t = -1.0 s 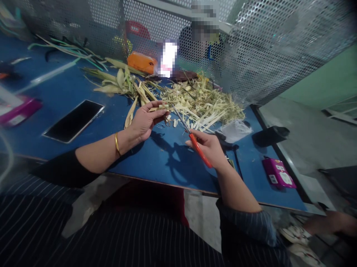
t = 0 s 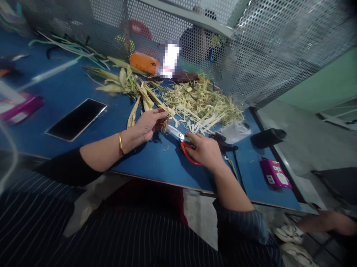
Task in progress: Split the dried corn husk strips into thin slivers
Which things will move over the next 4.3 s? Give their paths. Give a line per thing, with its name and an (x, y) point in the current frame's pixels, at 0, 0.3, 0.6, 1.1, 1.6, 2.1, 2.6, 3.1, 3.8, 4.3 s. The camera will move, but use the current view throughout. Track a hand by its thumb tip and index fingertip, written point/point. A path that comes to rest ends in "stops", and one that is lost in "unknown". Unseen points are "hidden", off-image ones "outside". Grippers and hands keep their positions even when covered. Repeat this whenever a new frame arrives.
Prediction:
red and yellow handled scissors: (184, 141) (199, 134) (195, 137) (194, 138) (188, 140) (183, 141) (188, 144) stops
small frayed corn husk piece: (166, 120) (167, 116) (170, 119) (172, 123) (174, 119) (172, 122) (175, 125) (179, 128) (182, 129) (183, 126)
left hand: (169, 114)/(167, 112) (171, 114)/(170, 116) (172, 117)/(167, 120) (174, 122)/(169, 125) (174, 118)/(173, 118) (175, 120)/(173, 119) (177, 119)/(177, 124) (182, 135)/(176, 141) (183, 132)/(177, 138) (181, 125)/(177, 133)
right hand: (186, 145)/(185, 135) (192, 139)/(192, 131) (192, 144)/(188, 137) (190, 145)/(187, 142) unknown

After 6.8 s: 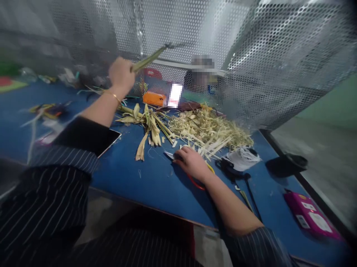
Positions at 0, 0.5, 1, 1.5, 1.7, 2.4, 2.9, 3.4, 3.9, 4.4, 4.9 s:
long tapered corn husk: (148, 59) (177, 136) (175, 139) (179, 139) (177, 135) (178, 130) (167, 130) (180, 131) (187, 141) (184, 140) (187, 138)
left hand: (139, 73)/(136, 70) (180, 140)/(178, 141) (176, 138)/(176, 141) (178, 142)/(183, 144) (182, 139)/(180, 145) (173, 139)/(173, 145) (168, 134)/(168, 140) (175, 143)/(175, 143) (182, 149)/(176, 150) (181, 142)/(180, 149) (185, 147)/(184, 153)
right hand: (175, 161)/(176, 157) (178, 149)/(178, 150) (179, 151)/(179, 156) (187, 145)/(185, 151) (183, 147)/(183, 155) (208, 141)/(208, 143) (249, 136)/(244, 134) (175, 151)/(183, 150) (180, 147)/(182, 151) (187, 148)/(192, 140) (185, 149)/(188, 152)

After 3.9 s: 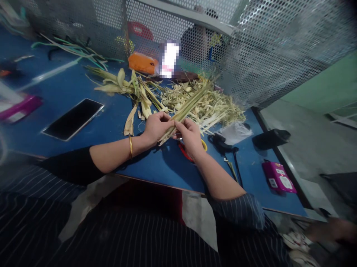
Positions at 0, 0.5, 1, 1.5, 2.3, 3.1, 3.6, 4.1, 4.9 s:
long tapered corn husk: (183, 113) (179, 113) (183, 110) (205, 103) (179, 117) (181, 110) (188, 113) (196, 102) (178, 122)
pale corn husk leaf: hidden hidden hidden (168, 98) (160, 94) stops
pale corn husk leaf: hidden hidden hidden hidden hidden hidden (172, 89) (144, 85) (135, 94)
left hand: (177, 123)/(170, 124) (176, 115)/(174, 122) (180, 120)/(178, 127) (164, 110)/(164, 114) (179, 116)/(178, 119) (183, 128)/(175, 122) (157, 92)/(154, 94) (135, 81)/(130, 84) (173, 121)/(166, 126)
right hand: (175, 120)/(177, 125) (182, 122)/(188, 113) (180, 122)/(183, 126) (197, 112)/(198, 120) (182, 120)/(183, 125) (180, 121)/(182, 126) (192, 117)/(192, 121) (203, 112)/(201, 116) (186, 119)/(187, 122)

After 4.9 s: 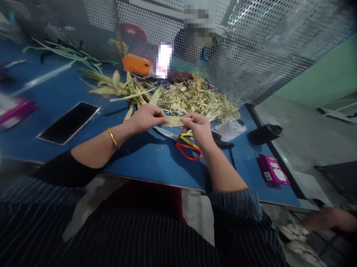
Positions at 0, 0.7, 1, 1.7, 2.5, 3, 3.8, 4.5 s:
red and yellow handled scissors: (181, 141) (175, 139) (186, 127) (187, 125) (189, 127) (182, 135) (180, 140) (180, 140)
long tapered corn husk: (173, 121) (164, 104) (158, 94) (164, 104) (165, 108) (166, 104) (165, 132) (167, 135)
left hand: (168, 121)/(162, 126) (158, 106)/(154, 113) (153, 99)/(151, 105) (161, 107)/(158, 112) (162, 111)/(160, 112) (166, 108)/(163, 112) (173, 114)/(166, 115) (170, 112)/(169, 117)
right hand: (181, 118)/(183, 121) (187, 146)/(178, 132) (182, 135)/(183, 123) (181, 134)/(184, 123) (182, 129)/(184, 130) (180, 124)/(183, 121) (168, 112)/(172, 120) (169, 112)/(172, 115)

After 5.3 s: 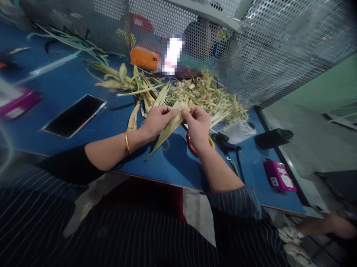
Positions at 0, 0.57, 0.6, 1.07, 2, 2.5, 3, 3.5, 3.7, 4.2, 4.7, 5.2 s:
long tapered corn husk: (169, 128) (168, 122) (168, 122) (167, 158) (168, 133) (162, 142) (166, 143) stops
pale corn husk leaf: (139, 90) (139, 90) (139, 90) (139, 90) (139, 90) (139, 90) (156, 83) (191, 115) (190, 116) (177, 101) (182, 114) (185, 117)
narrow corn husk strip: hidden hidden hidden (156, 100) (175, 113) (168, 124) (162, 135) stops
left hand: (181, 109)/(176, 119) (176, 105)/(172, 116) (176, 105)/(172, 116) (162, 91)/(163, 101) (180, 112)/(177, 123) (176, 133)/(167, 138) (147, 95)/(145, 94) (183, 127)/(178, 129) (182, 129)/(177, 127) (181, 116)/(172, 119) (183, 107)/(173, 112) (183, 118)/(177, 118)
right hand: (182, 108)/(185, 115) (184, 114)/(181, 118) (183, 115)/(181, 118) (168, 170)/(164, 170) (184, 119)/(184, 117) (178, 122)/(180, 125) (175, 126)/(176, 121) (182, 118)/(181, 119) (182, 119)/(180, 118) (173, 124)/(176, 125) (189, 117)/(189, 122) (189, 116)/(193, 115)

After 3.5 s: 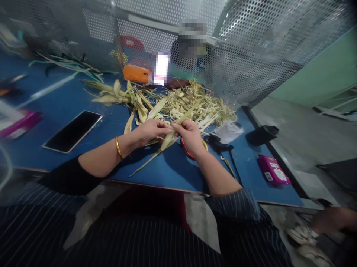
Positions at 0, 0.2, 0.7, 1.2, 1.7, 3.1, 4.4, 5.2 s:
red and yellow handled scissors: (185, 143) (185, 143) (185, 143) (185, 143) (185, 143) (185, 143) hidden (187, 125)
pale corn husk leaf: (180, 121) (179, 122) (166, 110) (172, 121) (174, 123) (174, 124) (154, 107) (162, 112)
left hand: (174, 132)/(170, 134) (173, 134)/(169, 133) (172, 122)/(164, 126) (172, 114)/(163, 120) (173, 124)/(168, 125) (170, 123)/(168, 124) (156, 106)/(153, 107) (163, 112)/(159, 116)
right hand: (172, 124)/(172, 125) (172, 125)/(171, 124) (164, 131)/(168, 131) (179, 122)/(179, 127) (178, 122)/(182, 120) (181, 121)/(184, 119) unknown

